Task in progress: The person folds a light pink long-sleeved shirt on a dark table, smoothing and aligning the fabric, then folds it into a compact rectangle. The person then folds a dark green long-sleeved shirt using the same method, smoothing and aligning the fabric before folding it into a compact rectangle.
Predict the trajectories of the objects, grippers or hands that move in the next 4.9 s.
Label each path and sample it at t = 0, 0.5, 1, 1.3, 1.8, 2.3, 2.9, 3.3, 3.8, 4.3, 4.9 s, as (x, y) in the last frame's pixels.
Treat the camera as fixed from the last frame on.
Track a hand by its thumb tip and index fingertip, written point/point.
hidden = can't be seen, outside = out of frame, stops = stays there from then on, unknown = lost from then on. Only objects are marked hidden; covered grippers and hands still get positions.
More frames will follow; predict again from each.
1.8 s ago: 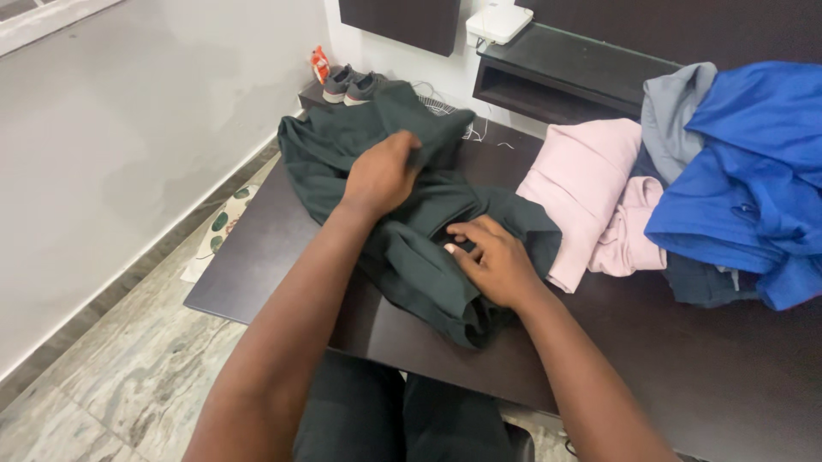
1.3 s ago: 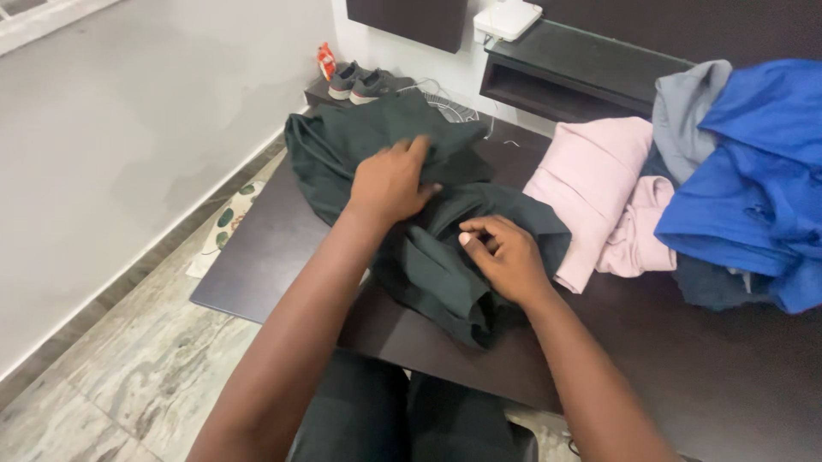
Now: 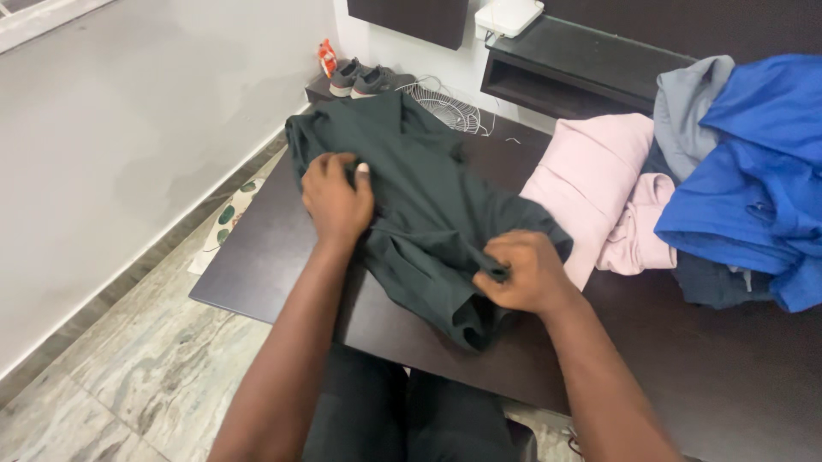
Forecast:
dark green long-sleeved shirt: (421, 212) (419, 238) (426, 240) (415, 241) (405, 227) (406, 234) (402, 229) (405, 231) (411, 221) (418, 249) (411, 257)
left hand: (365, 168)/(353, 159) (377, 175)/(358, 155) (426, 174)/(396, 184) (473, 222)/(404, 167) (393, 232)/(409, 165) (415, 229)/(409, 171) (363, 173)/(321, 163) (360, 181)/(362, 151) (363, 181)/(365, 154) (382, 200)/(382, 186) (355, 169)/(352, 170)
right hand: (478, 276)/(499, 266) (414, 317)/(463, 310) (401, 306)/(431, 306) (402, 323)/(437, 305) (450, 226)/(446, 223) (445, 201)/(476, 161) (435, 201)/(472, 187) (449, 216)/(456, 192) (463, 209)/(458, 195) (463, 201)/(464, 193) (501, 248)/(481, 238)

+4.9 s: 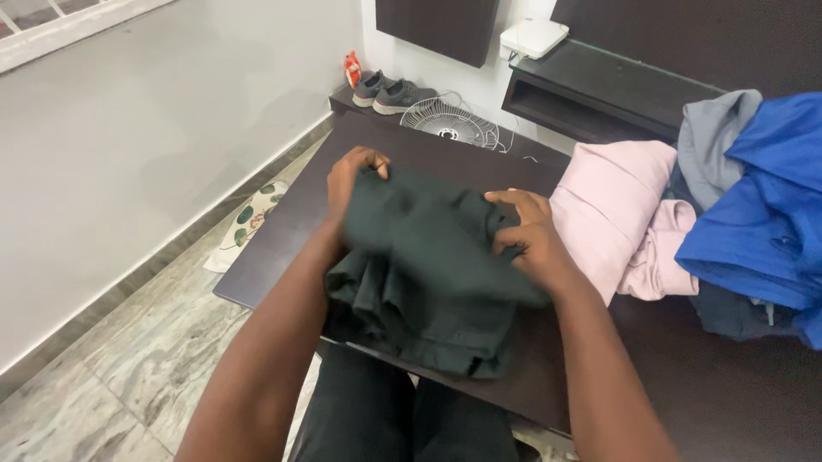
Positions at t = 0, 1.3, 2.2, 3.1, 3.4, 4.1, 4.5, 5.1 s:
dark green long-sleeved shirt: (430, 267) (421, 270) (465, 207) (489, 191) (488, 193) (492, 178) (507, 175) (588, 195)
folded light pink shirt: (619, 222) (619, 222) (619, 222) (624, 216) (618, 221) (609, 209) (555, 192) (555, 192)
left hand: (382, 177)/(378, 177) (379, 171)/(387, 177) (392, 176)/(382, 203) (445, 181)/(432, 131) (447, 175)/(411, 136) (464, 140)/(478, 154) (455, 117)/(523, 140) (547, 193)/(530, 182)
right hand: (521, 265)/(501, 254) (463, 261)/(486, 211) (521, 217)/(542, 193) (551, 199)/(575, 190) (560, 212)/(608, 184) (579, 196)/(591, 187) (576, 190)/(547, 170) (630, 202)/(653, 171)

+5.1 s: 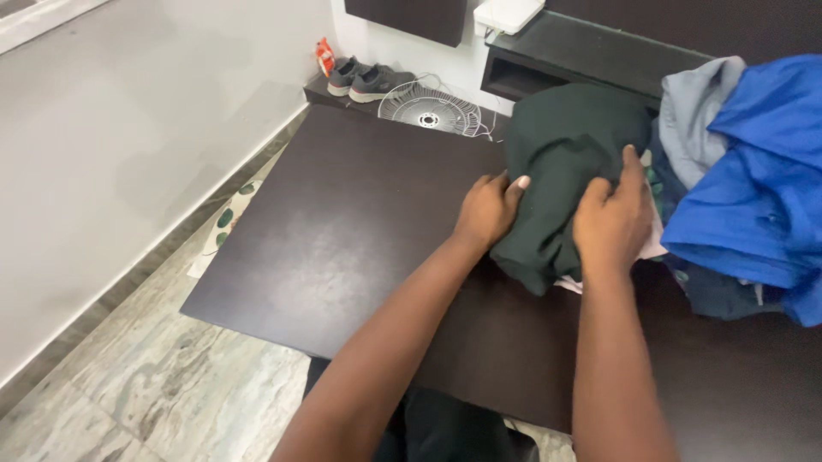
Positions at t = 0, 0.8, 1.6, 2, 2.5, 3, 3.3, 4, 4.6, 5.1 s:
dark green long-sleeved shirt: (565, 177) (582, 179) (583, 184) (588, 173) (589, 177) (587, 186) stops
left hand: (524, 177)/(507, 166) (531, 205)/(528, 174) (545, 209)/(538, 180) (540, 228)/(543, 186) (510, 216)/(511, 191) (342, 156)/(356, 148) (314, 159)/(348, 147) (299, 166)/(340, 147) stops
right hand: (608, 183)/(631, 148) (628, 185)/(641, 158) (634, 189)/(658, 171) (545, 193)/(583, 142) (559, 205)/(589, 152) (453, 196)/(458, 172) (500, 168)/(477, 160) (530, 175)/(489, 162) (529, 179)/(484, 166) (528, 180)/(482, 169)

